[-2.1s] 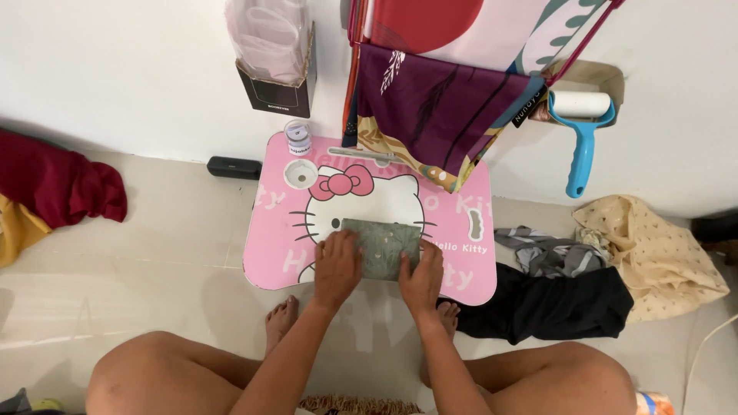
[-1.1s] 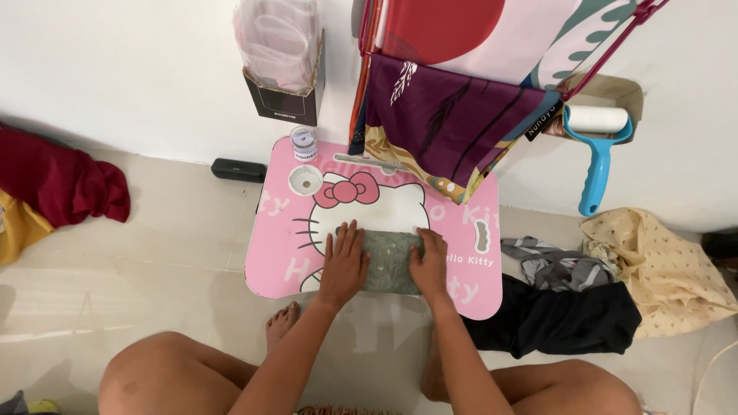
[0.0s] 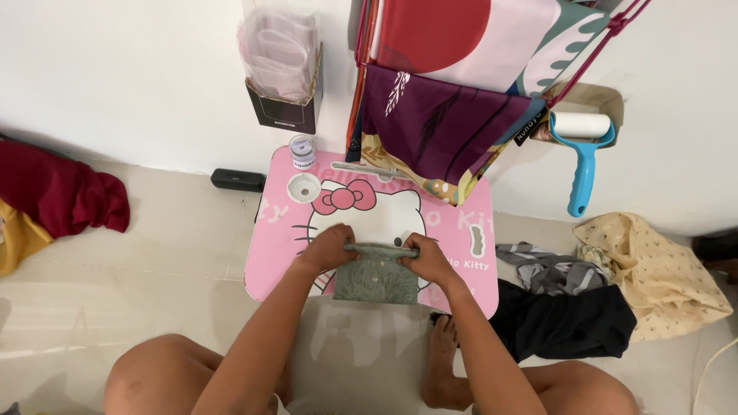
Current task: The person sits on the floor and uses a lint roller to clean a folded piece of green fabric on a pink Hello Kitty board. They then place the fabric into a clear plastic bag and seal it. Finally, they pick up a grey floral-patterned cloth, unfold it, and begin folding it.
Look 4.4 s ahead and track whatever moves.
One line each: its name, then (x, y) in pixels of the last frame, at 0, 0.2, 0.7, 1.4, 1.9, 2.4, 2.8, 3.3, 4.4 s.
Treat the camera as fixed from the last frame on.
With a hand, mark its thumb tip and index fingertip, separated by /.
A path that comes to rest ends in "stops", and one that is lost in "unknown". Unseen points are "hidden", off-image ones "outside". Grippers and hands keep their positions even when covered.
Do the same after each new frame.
folded green fabric: (377, 273) (382, 247) (382, 250) (376, 251) stops
blue lint roller: (585, 149) (585, 149) (585, 149) (585, 149) (580, 143) (554, 157) (382, 261) (359, 250) (393, 246)
left hand: (355, 255)/(352, 245) (356, 239)/(360, 216) (348, 273)/(354, 262) (375, 299)/(385, 272) (377, 319)/(396, 284) (396, 319)/(414, 286) (396, 327)/(413, 292) (395, 331)/(417, 294) (381, 314)/(391, 288)
right hand: (401, 261)/(404, 251) (409, 247)/(407, 228) (401, 285)/(405, 270) (488, 216)/(491, 200) (567, 165)/(581, 156) (567, 190)/(571, 165) (394, 271)/(385, 251) (372, 260)/(363, 241) (409, 256)/(398, 242)

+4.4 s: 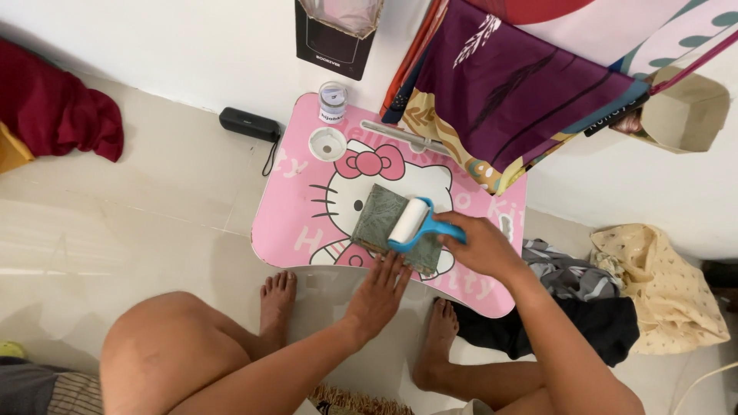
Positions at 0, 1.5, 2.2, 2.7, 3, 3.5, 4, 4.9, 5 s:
blue lint roller: (427, 226) (431, 230) (431, 230) (430, 230) (432, 230) (431, 230) (434, 230) (393, 223) (387, 220)
left hand: (396, 294)/(410, 269) (365, 243)/(358, 226) (365, 239)/(360, 229) (357, 236)/(360, 230) (355, 239)/(356, 230) (355, 238)/(351, 235) (355, 240)/(366, 226) (391, 305)/(415, 276) (392, 305)/(416, 275)
right hand: (443, 240)/(432, 222) (444, 246)/(437, 231) (444, 243)/(435, 228) (445, 245)/(437, 230) (446, 245)/(436, 231) (445, 245)/(437, 230) (447, 247)/(438, 232) (405, 239)/(395, 220) (400, 236)/(390, 218)

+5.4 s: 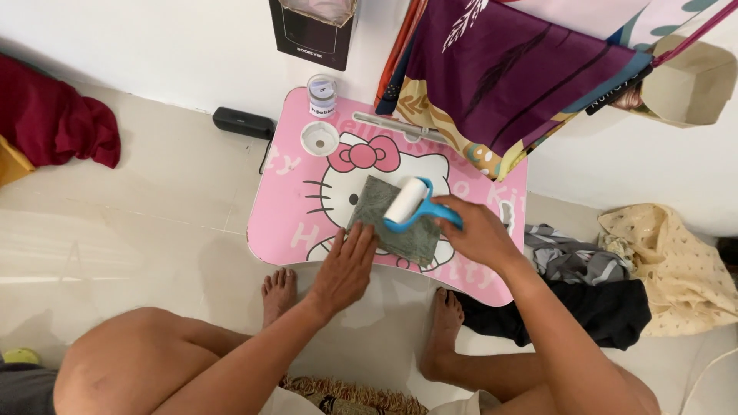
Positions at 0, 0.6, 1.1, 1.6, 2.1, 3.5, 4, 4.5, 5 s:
blue lint roller: (423, 206) (462, 229) (393, 197) (397, 214) (432, 243) (383, 211) (394, 180) (450, 225) (421, 234)
left hand: (363, 265)/(375, 238) (378, 271)/(391, 245) (390, 291)/(408, 260) (395, 331)/(421, 307) (387, 272)/(394, 251) (387, 318)/(423, 277) (397, 286)/(409, 251) (360, 274)/(369, 237) (354, 283)/(370, 239)
right hand: (441, 225)/(430, 205) (482, 240)/(470, 226) (409, 209)/(397, 195) (415, 227)/(402, 209) (453, 258)/(438, 241) (396, 222)/(385, 207) (409, 196)/(402, 175) (467, 238)/(458, 222) (436, 247)/(425, 230)

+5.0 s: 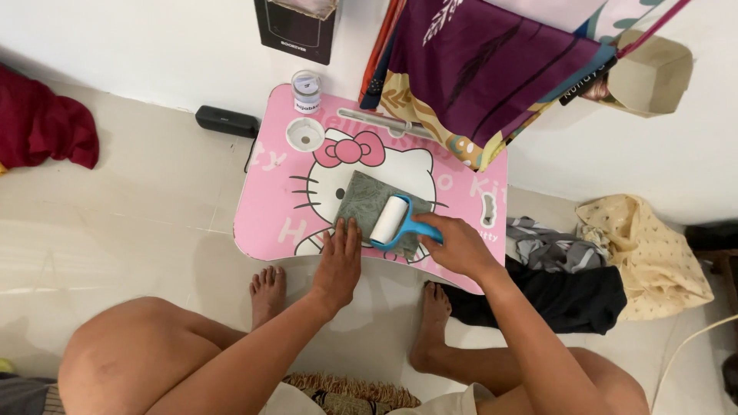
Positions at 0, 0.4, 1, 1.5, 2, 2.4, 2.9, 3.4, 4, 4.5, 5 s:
folded green fabric: (383, 213) (383, 213) (383, 213) (383, 213) (383, 213) (383, 213) (383, 213) (383, 213) (383, 213) (380, 222) (377, 234)
blue lint roller: (407, 225) (438, 240) (387, 195) (410, 188) (438, 215) (406, 229) (524, 188) (670, 96) (637, 112) stops
left hand: (343, 278)/(357, 233) (344, 275)/(357, 233) (378, 287)/(394, 254) (369, 257)/(372, 233) (349, 261)/(351, 226) (347, 258)/(348, 231) (370, 265)/(384, 210) (381, 238)/(384, 217) (363, 251)/(384, 221) (357, 244)/(368, 219) (350, 256)/(365, 237)
right hand: (422, 238)/(412, 221) (455, 252)/(444, 239) (400, 208)/(392, 191) (423, 202)/(416, 186) (453, 230)/(442, 211) (423, 244)/(411, 228) (544, 207)/(535, 183) (659, 126)/(682, 101) (634, 133)/(692, 114) (397, 274)/(369, 242) (393, 273)/(368, 259)

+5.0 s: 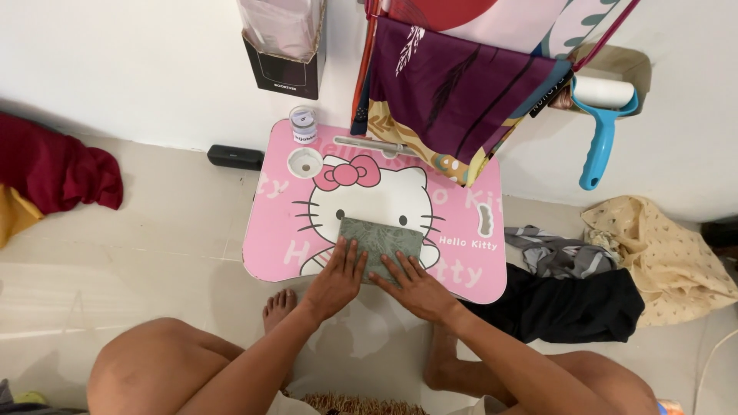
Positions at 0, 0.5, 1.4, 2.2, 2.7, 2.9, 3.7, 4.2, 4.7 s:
folded green fabric: (378, 251) (388, 253) (381, 233) (372, 231) stops
blue lint roller: (604, 118) (604, 118) (604, 118) (602, 110) (516, 158) (406, 216) (365, 210) (352, 233) (392, 222)
left hand: (353, 273)/(366, 254) (356, 230)/(361, 218) (361, 255)/(355, 222) (420, 305)/(429, 278) (402, 294)/(418, 262) (418, 293)/(421, 263) (413, 306)/(421, 273) (403, 309)/(418, 276) (417, 301)/(419, 277)
right hand: (396, 288)/(371, 275) (420, 237)/(412, 216) (413, 248)/(424, 219) (586, 132)/(610, 109) (527, 181)/(529, 154) (420, 226)/(410, 207) (381, 218)/(370, 201) (367, 245)/(353, 227) (410, 231)/(396, 216)

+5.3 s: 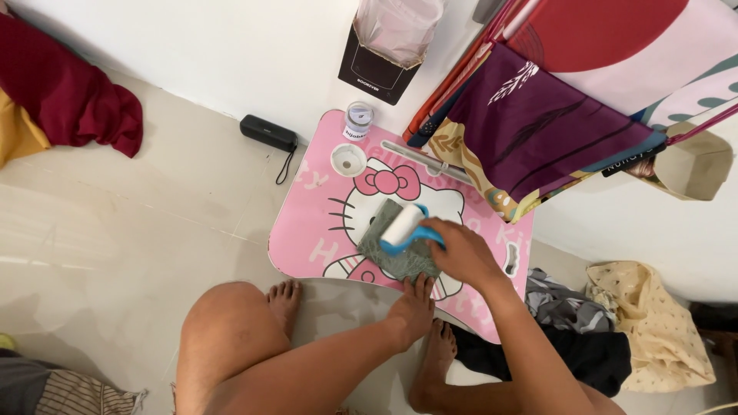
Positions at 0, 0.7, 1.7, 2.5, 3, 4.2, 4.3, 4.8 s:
blue lint roller: (417, 232) (393, 230) (452, 249) (422, 263) (456, 276) (425, 223) (415, 214) (416, 248)
left hand: (428, 323)/(434, 298) (402, 338)/(438, 301) (378, 249)/(381, 238) (368, 256)/(371, 239) (366, 260)/(370, 238) (395, 320)/(418, 286) (401, 317)/(418, 286) (407, 315)/(417, 284)
right hand: (432, 242)/(421, 223) (407, 243)/(397, 221) (468, 264)/(457, 242) (439, 280)/(425, 259) (472, 291)/(458, 276) (440, 234)/(427, 217) (430, 227)/(419, 207) (430, 260)/(420, 237)

